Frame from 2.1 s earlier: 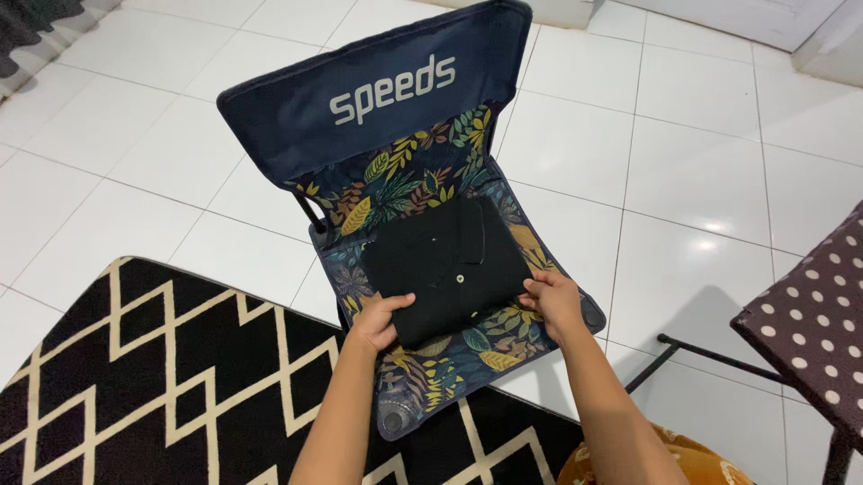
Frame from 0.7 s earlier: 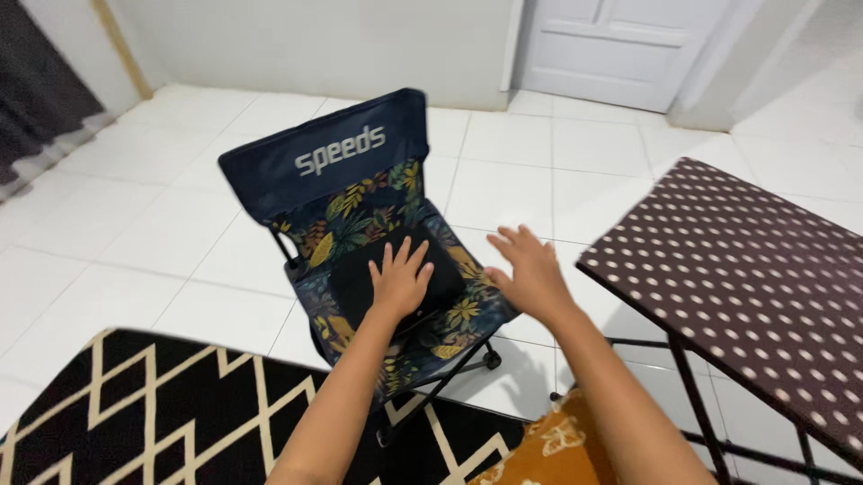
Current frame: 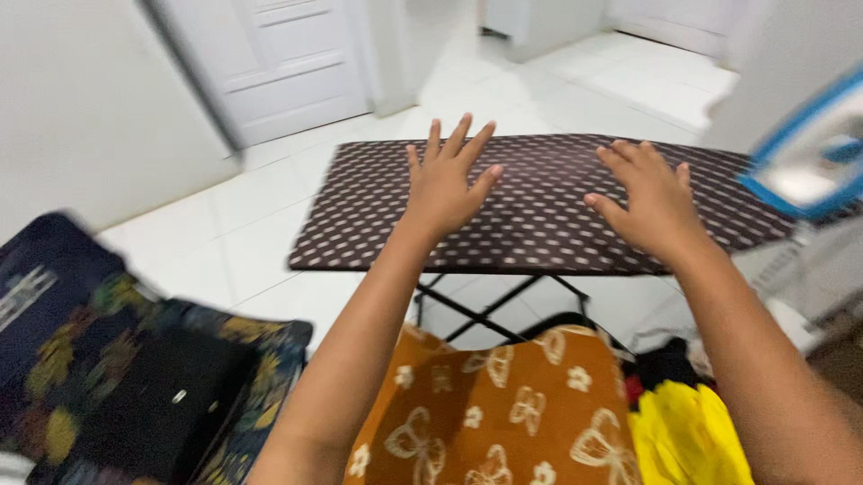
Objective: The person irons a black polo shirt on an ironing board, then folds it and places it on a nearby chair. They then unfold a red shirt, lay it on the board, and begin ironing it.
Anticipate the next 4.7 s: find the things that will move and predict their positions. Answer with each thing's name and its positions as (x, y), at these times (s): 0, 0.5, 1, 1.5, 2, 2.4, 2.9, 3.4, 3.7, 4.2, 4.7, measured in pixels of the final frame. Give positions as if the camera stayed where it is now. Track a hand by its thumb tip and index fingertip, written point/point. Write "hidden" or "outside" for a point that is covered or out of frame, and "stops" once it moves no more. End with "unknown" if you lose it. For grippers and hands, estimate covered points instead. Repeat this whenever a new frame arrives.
red T-shirt: hidden outside outside outside outside outside outside (668, 163) (566, 96) (508, 226) (511, 231)
left hand: (501, 173)/(493, 126) (853, 327)/outside (799, 432)/(819, 408) (788, 441)/(804, 411) outside outside (708, 216)/(692, 194) outside outside (461, 314)/(451, 324) (383, 248)/(394, 250)
right hand: (588, 202)/(602, 153) outside (830, 480)/(849, 464) outside outside outside outside outside outside (646, 273)/(682, 262) (707, 273)/(713, 262)

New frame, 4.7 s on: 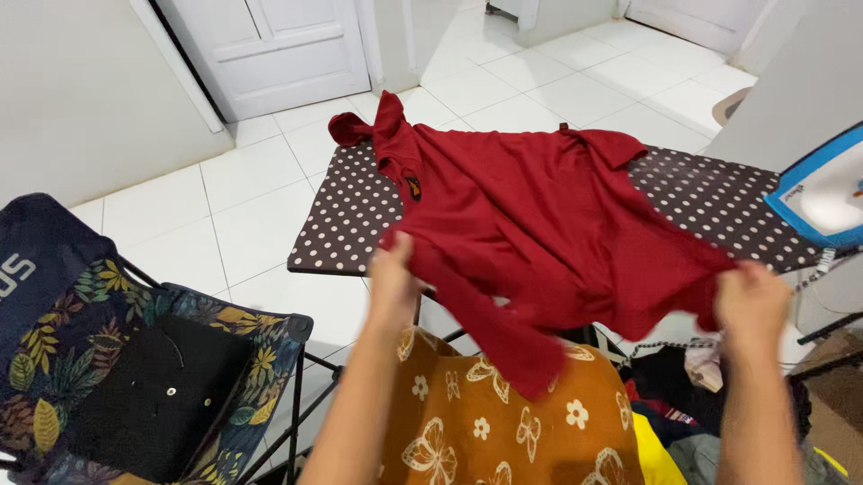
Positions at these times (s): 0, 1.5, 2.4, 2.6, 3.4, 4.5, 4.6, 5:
red T-shirt: (533, 229) (556, 95) (533, 206) (533, 207) (536, 221) (480, 213) (480, 213) (488, 208)
left hand: (401, 234)/(411, 235) (350, 37)/(341, 13) (329, 235)/(311, 211) (330, 252)/(322, 215) (309, 292)/(308, 283) (316, 359)/(326, 335) (319, 365)/(326, 340) (299, 261)/(294, 263)
right hand: (719, 284)/(727, 274) (789, 73)/(766, 59) (769, 258)/(776, 254) (755, 271)/(771, 258) (784, 295)/(807, 286) (452, 312)/(445, 306) (444, 324)/(436, 314) (497, 299)/(491, 293)

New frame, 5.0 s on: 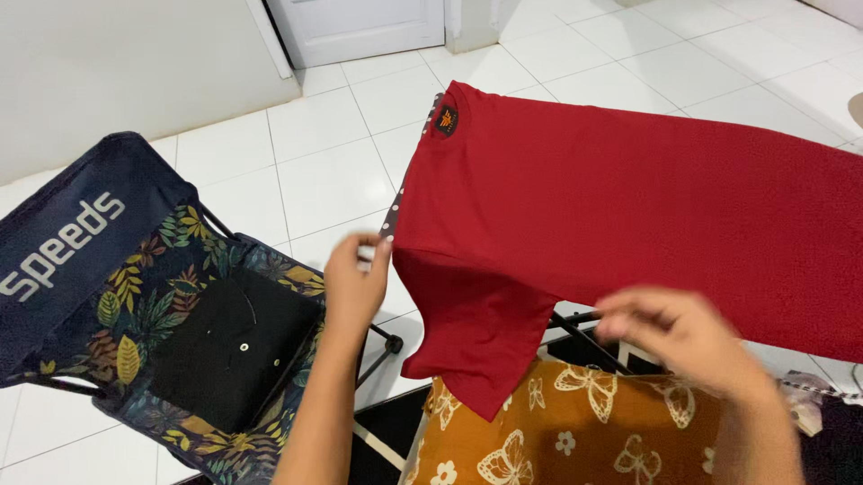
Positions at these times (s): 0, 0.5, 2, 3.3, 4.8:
red T-shirt: (614, 216) (608, 216) (592, 221) (597, 216) (604, 230)
left hand: (388, 248)/(380, 248) (420, 171)/(419, 175) (442, 94)/(434, 109) (505, 117)/(489, 95) (587, 215)/(563, 176)
right hand: (612, 324)/(600, 314) (609, 212)/(622, 182) (608, 149)/(617, 134) (604, 152)/(612, 135) (858, 182)/(858, 196)

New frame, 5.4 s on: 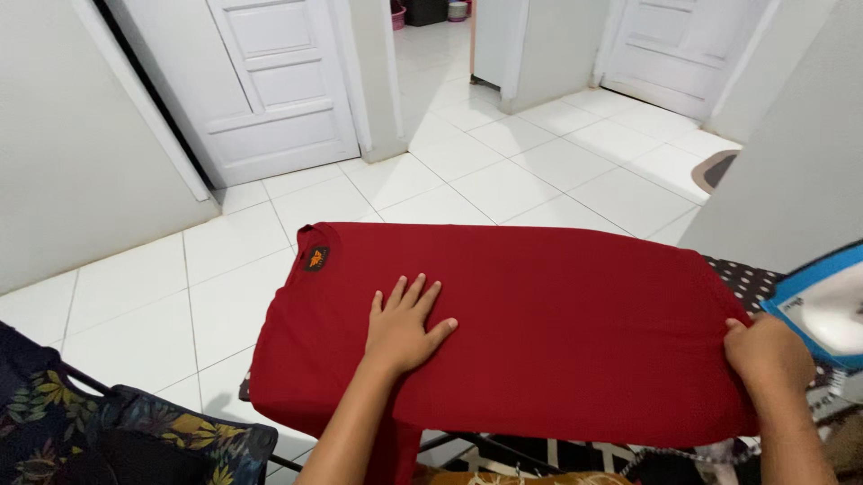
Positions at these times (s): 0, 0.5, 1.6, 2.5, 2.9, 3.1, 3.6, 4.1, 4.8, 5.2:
red T-shirt: (506, 323) (515, 326) (492, 322) (464, 330) (462, 336) (456, 339) (437, 350) (427, 361) (396, 378) (399, 358)
blue and white iron: (825, 310) (825, 310) (705, 369) (353, 322) (350, 313) (351, 314) (348, 323) (342, 342) (362, 356) (370, 307)
left hand: (455, 323)/(435, 283) (488, 413)/(466, 344) (354, 332)/(322, 304) (272, 352)/(282, 346) (269, 353)/(282, 355) (267, 355)/(280, 354) (260, 357)/(259, 340) (263, 357)/(240, 339) (255, 359)/(224, 340) (249, 354)/(222, 333)
right hand: (729, 319)/(753, 326) (773, 379)/(787, 398) (701, 374)/(715, 329) (325, 293)/(330, 272) (323, 285)/(339, 265) (324, 285)/(339, 265) (322, 294)/(333, 276) (317, 314)/(326, 290) (330, 326)/(346, 296) (344, 274)/(358, 250)

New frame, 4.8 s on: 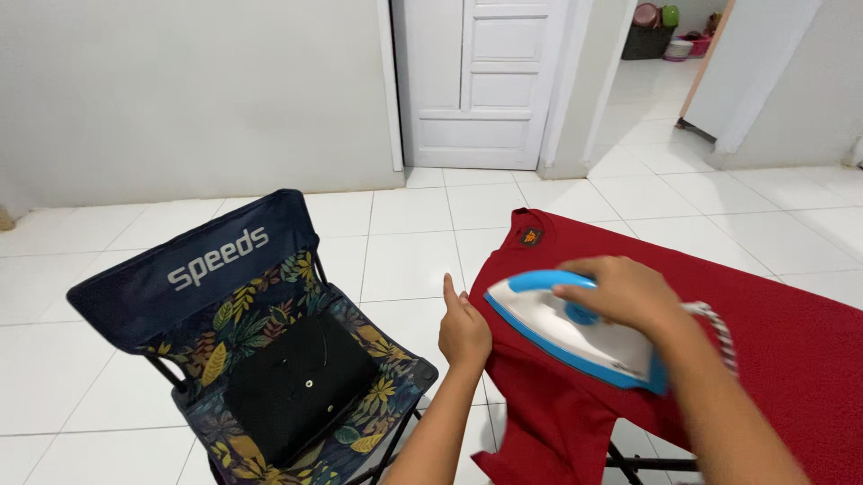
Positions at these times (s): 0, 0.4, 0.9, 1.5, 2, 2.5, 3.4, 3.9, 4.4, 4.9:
red T-shirt: (654, 348) (700, 366) stops
blue and white iron: (577, 327) (582, 293) (599, 277) (610, 251) (791, 326) (672, 329) (639, 349) (623, 339) (649, 333) (645, 309)
left hand: (463, 297)/(443, 273) (460, 291)/(443, 267) (566, 275)/(544, 239) (566, 289)/(531, 254) (563, 290)/(530, 256) (538, 283)/(519, 256) (490, 284)/(488, 263) (486, 273)/(474, 251) (509, 284)/(492, 260) (508, 292)/(486, 262)
right hand: (553, 292)/(564, 275) (566, 256)/(578, 242) (582, 243)/(591, 237) (599, 218)/(612, 211) (777, 282)/(802, 281) (662, 288)/(666, 280) (616, 315)/(620, 302) (609, 307)/(612, 292) (637, 299)/(644, 283) (631, 271)/(643, 264)

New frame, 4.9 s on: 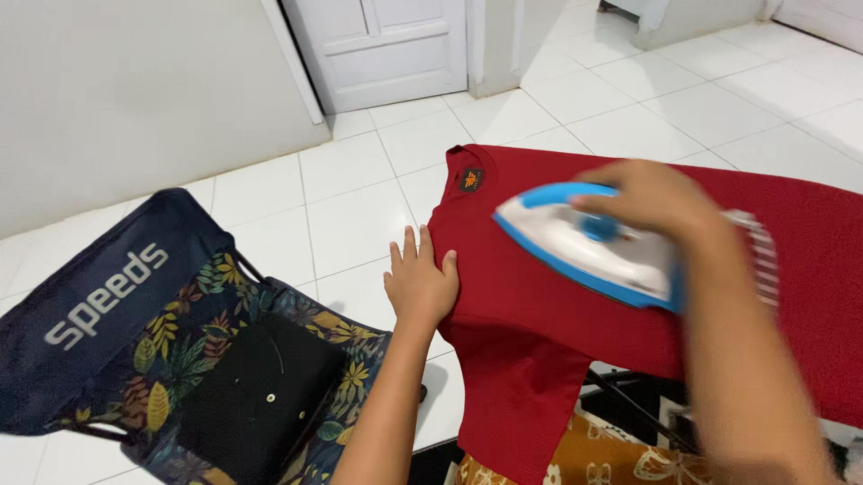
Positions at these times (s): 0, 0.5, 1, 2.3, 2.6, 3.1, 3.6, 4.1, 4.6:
blue and white iron: (593, 242) (681, 242) outside (763, 362) outside outside outside (850, 222) outside
left hand: (451, 255)/(420, 227) (446, 253)/(419, 227) (463, 260)/(442, 223) (593, 248)/(586, 226) (604, 262)/(588, 234) (617, 270)/(597, 237) (630, 277)/(614, 240) outside (850, 370)/(853, 331)
right hand: (573, 207)/(583, 193) (670, 207)/(681, 186) outside (744, 343)/(733, 298) outside outside outside outside outside

